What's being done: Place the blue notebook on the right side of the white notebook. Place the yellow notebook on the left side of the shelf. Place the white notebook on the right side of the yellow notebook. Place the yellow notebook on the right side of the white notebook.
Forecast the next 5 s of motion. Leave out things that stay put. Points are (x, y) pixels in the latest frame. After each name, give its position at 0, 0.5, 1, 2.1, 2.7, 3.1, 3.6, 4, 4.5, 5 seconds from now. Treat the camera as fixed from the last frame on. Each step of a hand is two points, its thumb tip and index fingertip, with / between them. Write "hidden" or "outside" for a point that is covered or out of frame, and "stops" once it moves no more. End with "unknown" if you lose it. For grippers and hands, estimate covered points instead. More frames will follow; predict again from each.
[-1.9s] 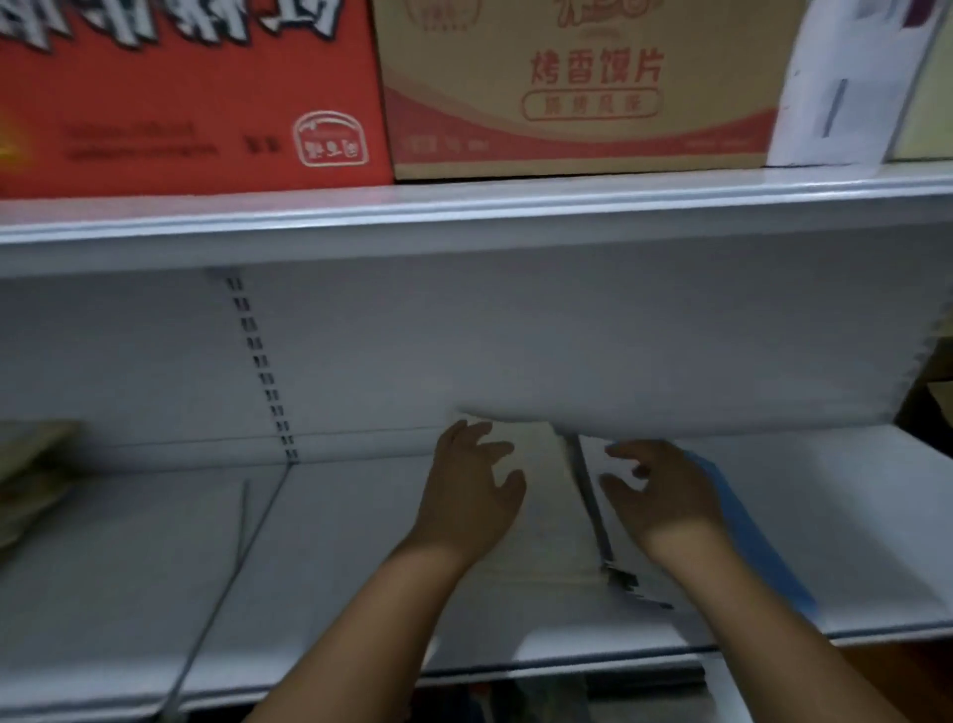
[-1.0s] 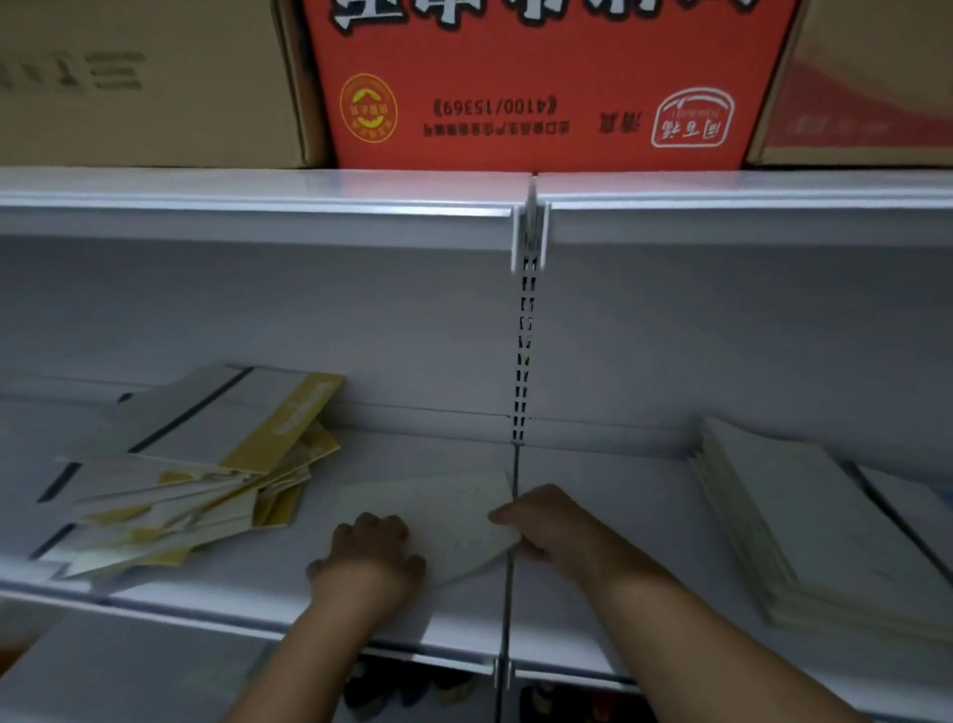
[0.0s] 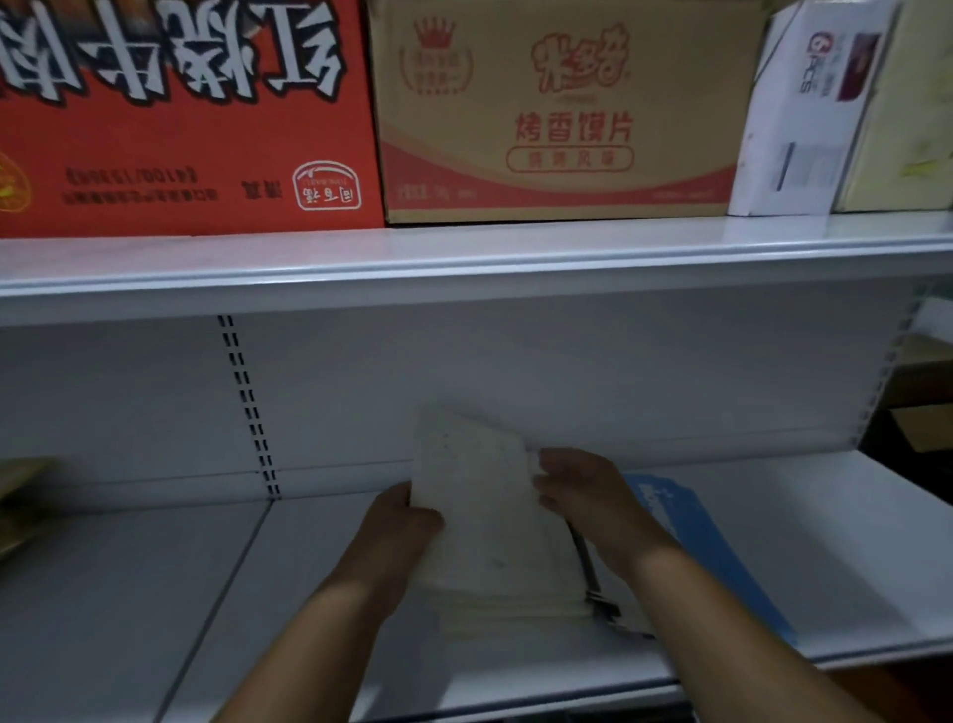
white notebook: (479, 510) (499, 520) (208, 500) stops
yellow-striped notebook: (21, 480) (21, 480) (21, 480) (189, 558) (326, 580) (311, 592) stops
white notebook: hidden hidden hidden outside outside outside outside outside (17, 605) outside
left hand: (447, 530)/(464, 500) (466, 537)/(469, 521) (190, 555)/(192, 517) (16, 684)/(94, 612) (261, 686)/(291, 628) outside outside outside/(21, 552) (27, 635)/(68, 579) outside
right hand: (529, 478)/(535, 451) (506, 533)/(507, 525) (192, 595)/(198, 544) (181, 574)/(143, 540) (322, 621)/(328, 597) (2, 628)/outside outside (61, 582)/(69, 570) (116, 586)/(171, 559) outside

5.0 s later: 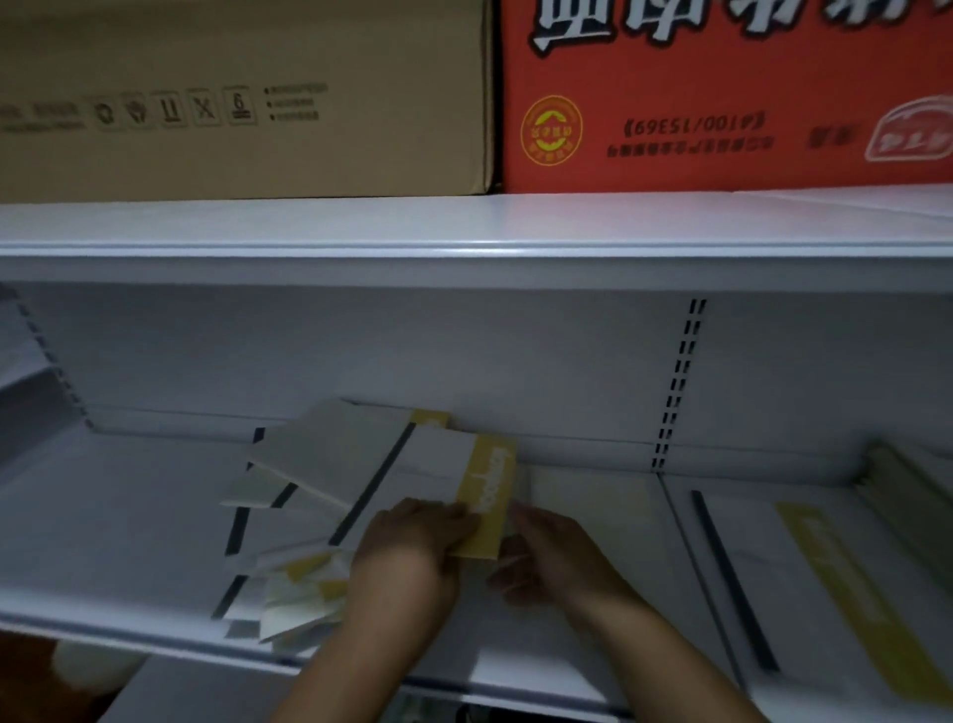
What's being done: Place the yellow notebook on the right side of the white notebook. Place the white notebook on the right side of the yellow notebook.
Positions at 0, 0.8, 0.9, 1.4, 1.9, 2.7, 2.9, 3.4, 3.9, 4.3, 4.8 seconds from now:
yellow-striped notebook: (429, 489) (814, 587) (806, 584) (813, 587) (813, 587) (813, 587) (813, 587) (813, 587) (813, 587) hidden hidden
white notebook: (328, 447) (328, 447) (328, 447) (368, 453) (505, 477) (605, 551) (592, 548) (578, 546) stops
yellow-striped notebook: hidden hidden hidden hidden (360, 465) (360, 465) (360, 465) (351, 463) (503, 467) (798, 568) (788, 573)
left hand: (451, 575)/(482, 548) (827, 678)/(819, 617) (829, 682)/(806, 610) (383, 480)/(394, 471) (460, 512)/(468, 501) (548, 549)/(540, 553) (505, 524)/(505, 484) (389, 552)/(388, 467) (515, 499)/(531, 481) (807, 682)/(824, 645) (677, 563)/(668, 498)
right hand: (503, 511)/(489, 531) (877, 617)/(873, 621) (834, 591)/(834, 569) (448, 518)/(442, 542) (553, 510)/(551, 471) (693, 596)/(683, 561) (653, 567)/(660, 551) (541, 549)/(546, 503) (604, 489)/(588, 504) (886, 608)/(833, 557) (678, 527)/(677, 496)

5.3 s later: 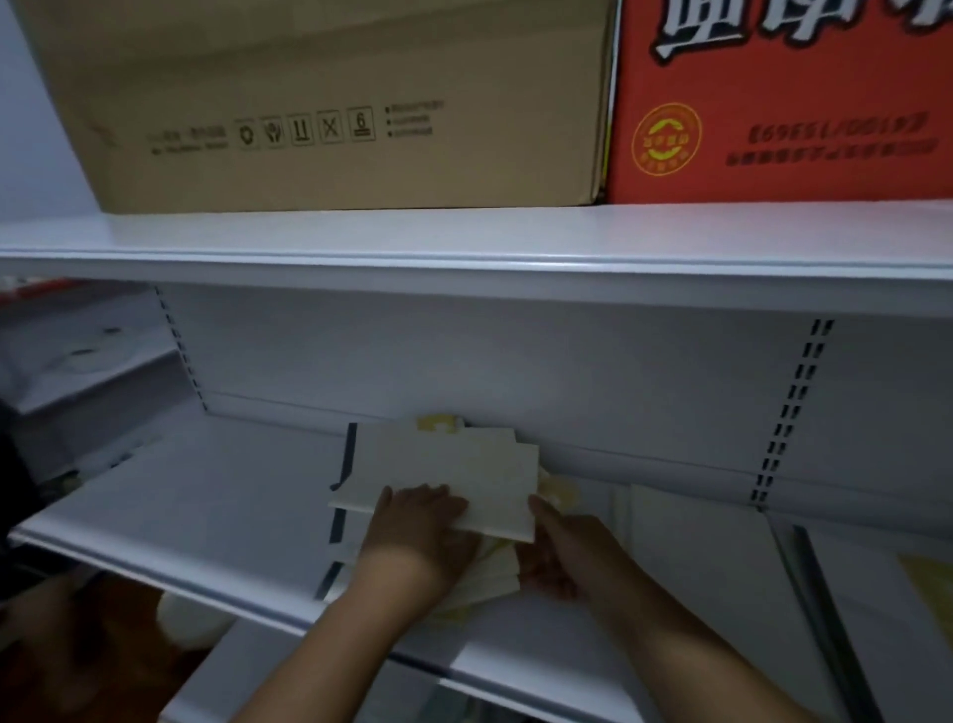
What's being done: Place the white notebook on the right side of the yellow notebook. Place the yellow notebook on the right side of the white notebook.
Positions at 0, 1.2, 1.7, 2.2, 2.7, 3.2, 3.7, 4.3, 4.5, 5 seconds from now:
white notebook: (444, 480) (724, 599) (722, 569) stops
yellow-striped notebook: hidden (409, 484) (410, 473) (464, 515) (746, 574) (952, 665) (942, 636) stops
white notebook: hidden (397, 466) (397, 466) (397, 466) (397, 466) (397, 466) (397, 466) (442, 473) (453, 479) (542, 460)
left hand: (488, 538)/(471, 494) (674, 588)/(647, 536) (454, 524)/(430, 525) (434, 541)/(430, 513) (668, 563)/(670, 534) (863, 624)/(838, 592) (554, 526)/(551, 509) (408, 546)/(415, 541) (400, 537)/(404, 538) (471, 511)/(468, 501)
right hand: (524, 500)/(519, 540) (785, 637)/(798, 606) (506, 529)/(507, 554) (520, 552)/(498, 536) (807, 586)/(789, 574) outside (596, 539)/(582, 522) (498, 494)/(516, 489) (503, 506)/(514, 480) (540, 551)/(550, 512)

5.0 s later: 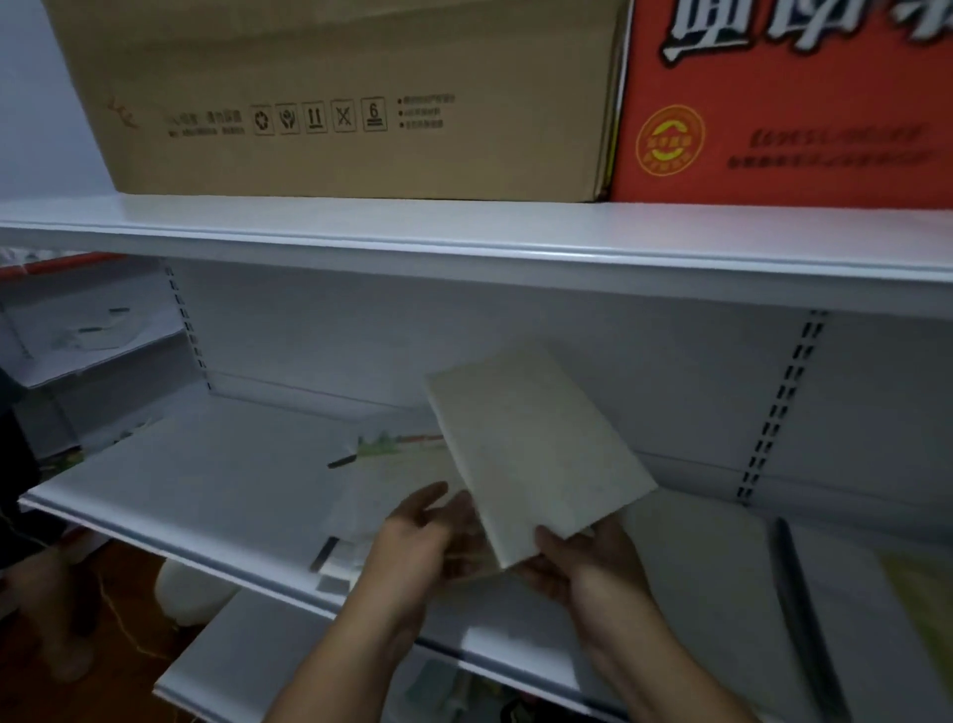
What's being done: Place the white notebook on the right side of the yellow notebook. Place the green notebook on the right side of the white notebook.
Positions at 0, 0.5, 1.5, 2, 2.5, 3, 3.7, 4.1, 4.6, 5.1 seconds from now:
white notebook: (536, 450) (655, 545) (708, 575) stops
green landscape-cover notebook: (395, 477) (395, 477) (423, 473) (544, 490) (765, 584) (912, 644) (894, 631) (894, 652) (905, 656) (896, 652)
left hand: (464, 492)/(462, 483) (596, 535)/(607, 535) (383, 517)/(374, 490) (501, 504)/(515, 490) (721, 586)/(734, 570) (893, 640)/(844, 581) (872, 637)/(838, 582) (880, 651)/(843, 587) outside/(863, 617) (869, 719)/(869, 620)
right hand: (528, 532)/(540, 497) (731, 603)/(732, 565) (459, 497)/(485, 509) (597, 546)/(594, 507) (882, 647)/(848, 617) outside outside outside outside outside

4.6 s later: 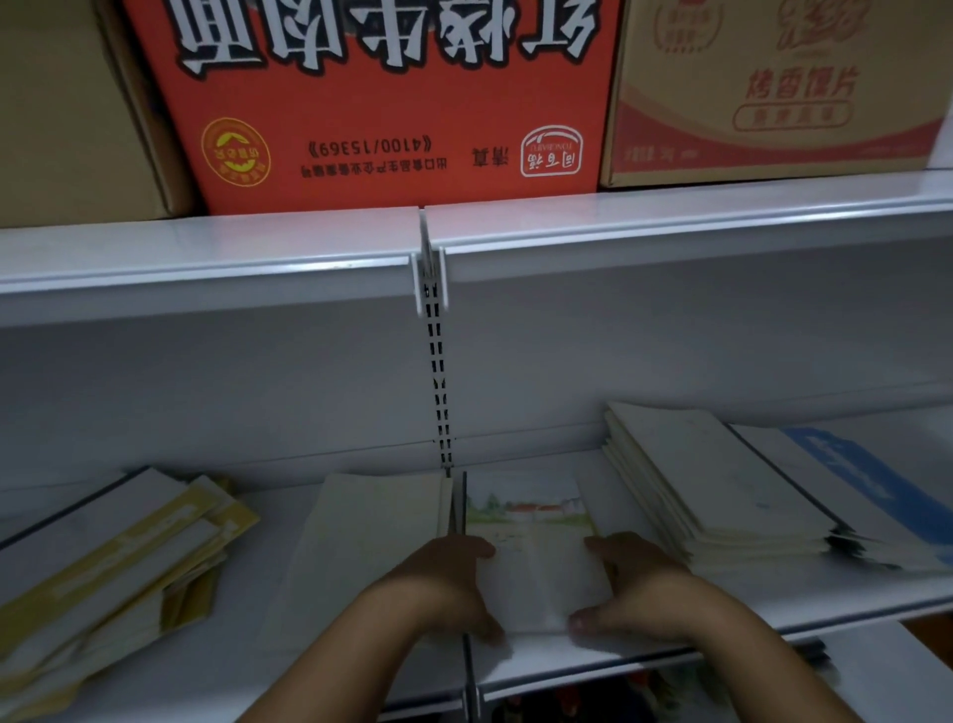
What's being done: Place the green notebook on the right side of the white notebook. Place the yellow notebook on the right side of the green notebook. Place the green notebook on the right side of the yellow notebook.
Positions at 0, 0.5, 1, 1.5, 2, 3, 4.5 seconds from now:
green landscape-cover notebook: (536, 549) (539, 547) (554, 532) (554, 532) (554, 532) (554, 532) (407, 520)
yellow-striped notebook: (97, 555) (97, 555) (97, 555) (166, 553) (343, 528) (545, 516) (553, 523)
left hand: (505, 627)/(497, 533) (490, 616)/(502, 533) (320, 540)/(314, 495) (132, 654)/(137, 559) (237, 557)/(241, 513) (460, 542)/(470, 555) (346, 537)/(362, 521)
right hand: (556, 641)/(578, 529) (586, 631)/(575, 525) (360, 560)/(370, 517) (161, 573)/(156, 610) (362, 524)/(350, 507) (604, 511)/(580, 494) (448, 521)/(432, 517)

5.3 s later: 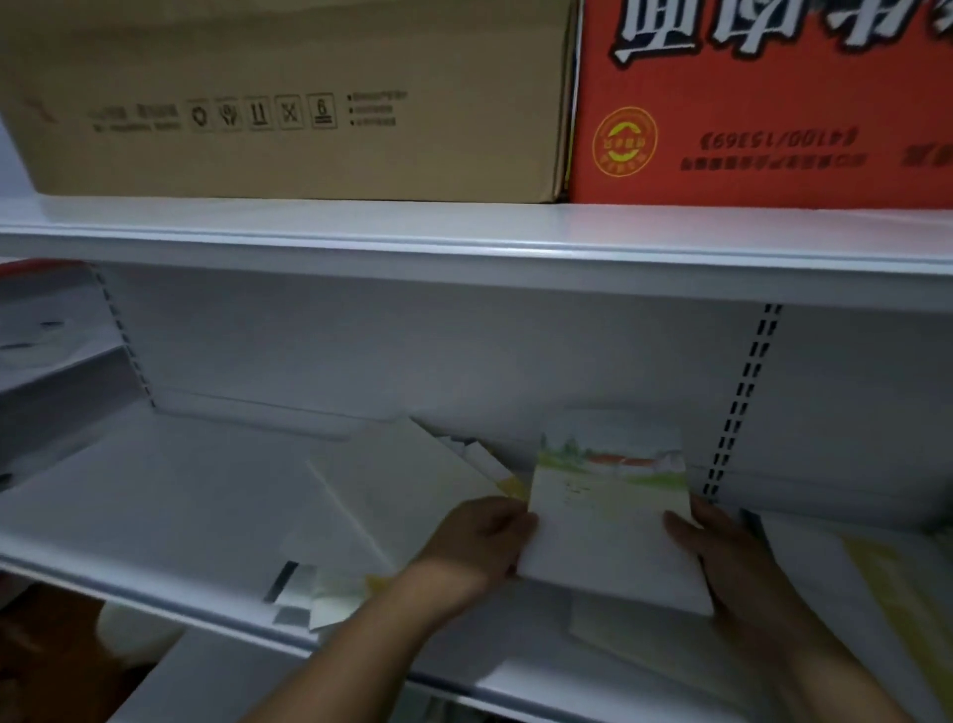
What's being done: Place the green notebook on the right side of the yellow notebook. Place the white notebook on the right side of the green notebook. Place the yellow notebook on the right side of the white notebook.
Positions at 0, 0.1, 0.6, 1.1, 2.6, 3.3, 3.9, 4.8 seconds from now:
green landscape-cover notebook: (610, 510) (588, 504) (347, 458) (265, 515) (244, 502) (244, 502) (244, 502) hidden
white notebook: (402, 484) (402, 484) (402, 484) (402, 484) (664, 564) (637, 556) stops
green landscape-cover notebook: hidden hidden hidden hidden (370, 508) (377, 503) (262, 487) (186, 508)
yellow-striped notebook: hidden hidden hidden hidden (472, 513) (472, 513) (472, 513) (430, 531)
left hand: (531, 511)/(546, 529) (503, 499)/(518, 494) (227, 457)/(253, 434) (153, 514)/(171, 515) (637, 600)/(612, 515) (332, 505)/(309, 483) (211, 504)/(221, 490) (377, 495)/(375, 470)
right hand: (659, 513)/(642, 490) (623, 506)/(606, 484) (346, 467)/(325, 439) (200, 529)/(232, 517) (708, 571)/(715, 555) (436, 483)/(445, 479) (300, 483)/(301, 456) (474, 499)/(530, 486)

